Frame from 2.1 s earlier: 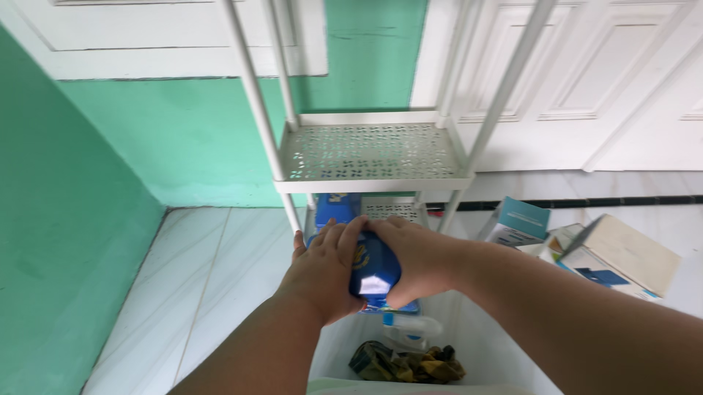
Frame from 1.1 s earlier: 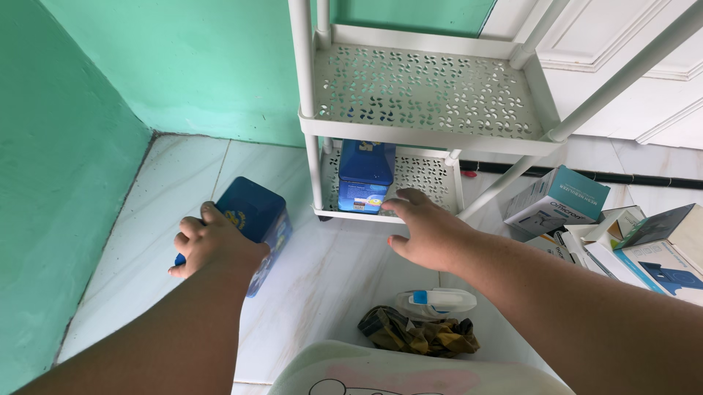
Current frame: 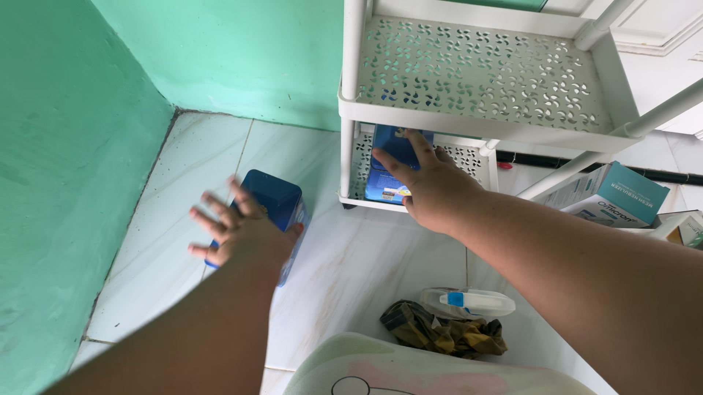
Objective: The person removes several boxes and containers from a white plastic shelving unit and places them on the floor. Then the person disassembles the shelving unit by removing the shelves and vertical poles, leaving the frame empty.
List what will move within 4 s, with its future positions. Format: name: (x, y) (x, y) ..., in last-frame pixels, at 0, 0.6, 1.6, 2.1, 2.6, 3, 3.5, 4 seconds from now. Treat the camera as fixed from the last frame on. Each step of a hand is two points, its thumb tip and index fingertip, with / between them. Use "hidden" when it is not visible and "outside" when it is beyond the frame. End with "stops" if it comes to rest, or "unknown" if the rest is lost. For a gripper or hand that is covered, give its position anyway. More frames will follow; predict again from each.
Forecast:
blue tin box with yellow logo: (393, 167) (399, 169) (422, 164) (389, 197) (334, 205) (325, 225) (320, 240) (275, 200)
left hand: (299, 226)/(229, 183) (327, 209)/(298, 161) (322, 217)/(293, 168) (312, 243)/(284, 187) (283, 257)/(258, 206) (274, 258)/(249, 211) (321, 164)/(292, 117) (324, 240)/(319, 217)
right hand: (409, 201)/(379, 152) (391, 173)/(398, 162) (436, 203)/(465, 123) (419, 254)/(423, 153) (358, 256)/(377, 168) (335, 266)/(368, 191) (303, 265)/(336, 208) (362, 245)/(361, 216)

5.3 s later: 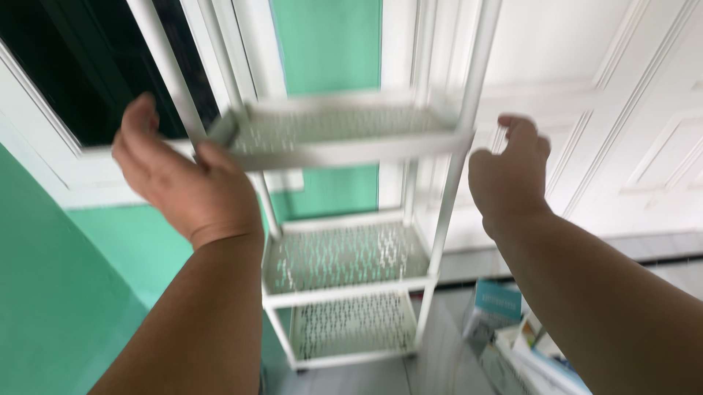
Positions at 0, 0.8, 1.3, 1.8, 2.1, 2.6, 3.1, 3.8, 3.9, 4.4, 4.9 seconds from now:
left hand: (194, 155)/(147, 101) outside outside outside outside outside outside (620, 282)/(593, 254) (630, 307)/(606, 279) (647, 348)/(620, 320) (702, 383)/(672, 351)
right hand: (484, 161)/(498, 123) outside outside outside outside outside outside outside outside outside outside

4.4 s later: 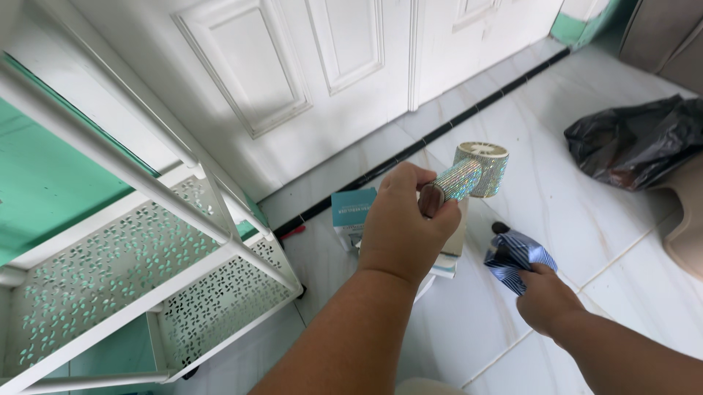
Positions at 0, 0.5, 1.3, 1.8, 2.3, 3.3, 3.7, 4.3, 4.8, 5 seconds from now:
blue and white striped pouch: (518, 259) (521, 295) stops
glittery silver handheld fan: (467, 176) (554, 181) (491, 258) (505, 296) stops
left hand: (452, 204)/(428, 183) (504, 214)/(478, 192) (448, 227)/(450, 209) (425, 206)/(419, 201) unknown
right hand: (525, 294)/(518, 272) (544, 196)/(508, 218) (484, 272)/(498, 264) (530, 246)/(544, 233) outside unknown

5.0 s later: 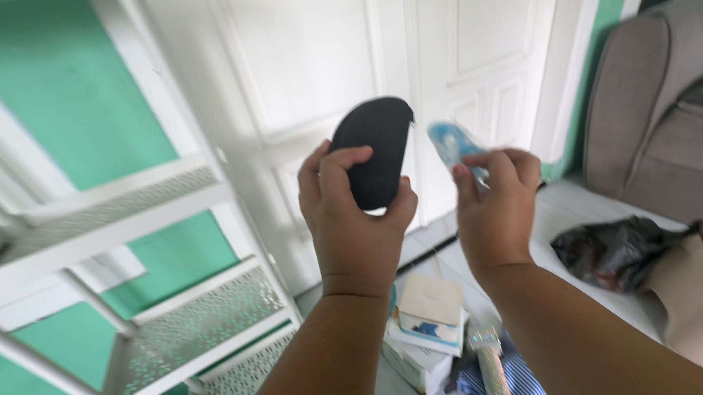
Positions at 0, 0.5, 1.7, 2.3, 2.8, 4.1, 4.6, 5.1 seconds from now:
black zip case: (371, 150) (458, 252) (473, 260) (497, 336) (468, 353) stops
clear plastic packet with blue item: (459, 151) (537, 336) (506, 355) (506, 355) (506, 355) hidden hidden hidden
left hand: (404, 184)/(364, 152) (476, 282)/(454, 253) (503, 299)/(482, 266) (459, 297)/(452, 265) (405, 272)/(398, 250) (4, 328)/outside (20, 330)/(9, 321) (17, 332)/(11, 321)
right hand: (457, 171)/(467, 167) (543, 338)/(550, 343) (499, 258)/(472, 272) (502, 351)/(510, 358) (513, 344)/(526, 348) (0, 263)/outside (11, 270)/outside (91, 245)/(55, 246)

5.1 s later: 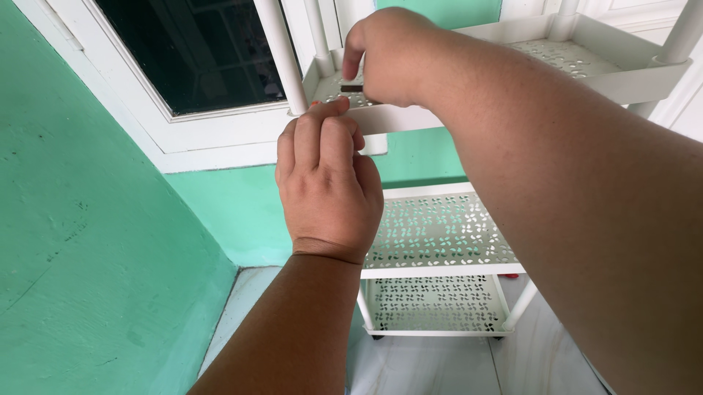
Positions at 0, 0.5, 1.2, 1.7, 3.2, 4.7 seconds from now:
left hand: (345, 156)/(352, 143) (349, 148)/(340, 93) outside outside outside outside
right hand: (391, 92)/(359, 82) (509, 281)/(497, 267) outside outside outside unknown

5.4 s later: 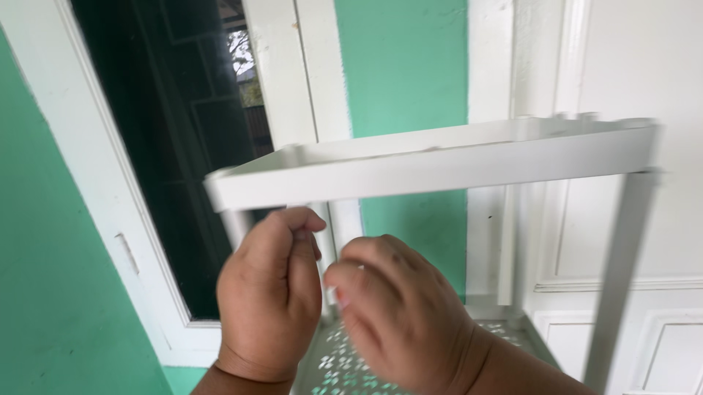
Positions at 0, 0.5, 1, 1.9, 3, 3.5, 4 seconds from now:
white perforated shelf tray with hooks: (434, 162) (440, 167) (432, 169) (437, 152) (435, 189) (440, 173) (433, 142)
left hand: (296, 235)/(305, 226) (234, 165)/(255, 173) (239, 148)/(282, 181) (266, 139)/(289, 175) (298, 157)/(312, 165) (294, 155)/(305, 156) (275, 156)/(282, 162)
right hand: (347, 294)/(334, 275) (266, 243)/(246, 227) (246, 235)/(236, 234) (235, 242)/(235, 267) (301, 213)/(301, 210) (299, 218)/(305, 239) (409, 209)/(385, 168)

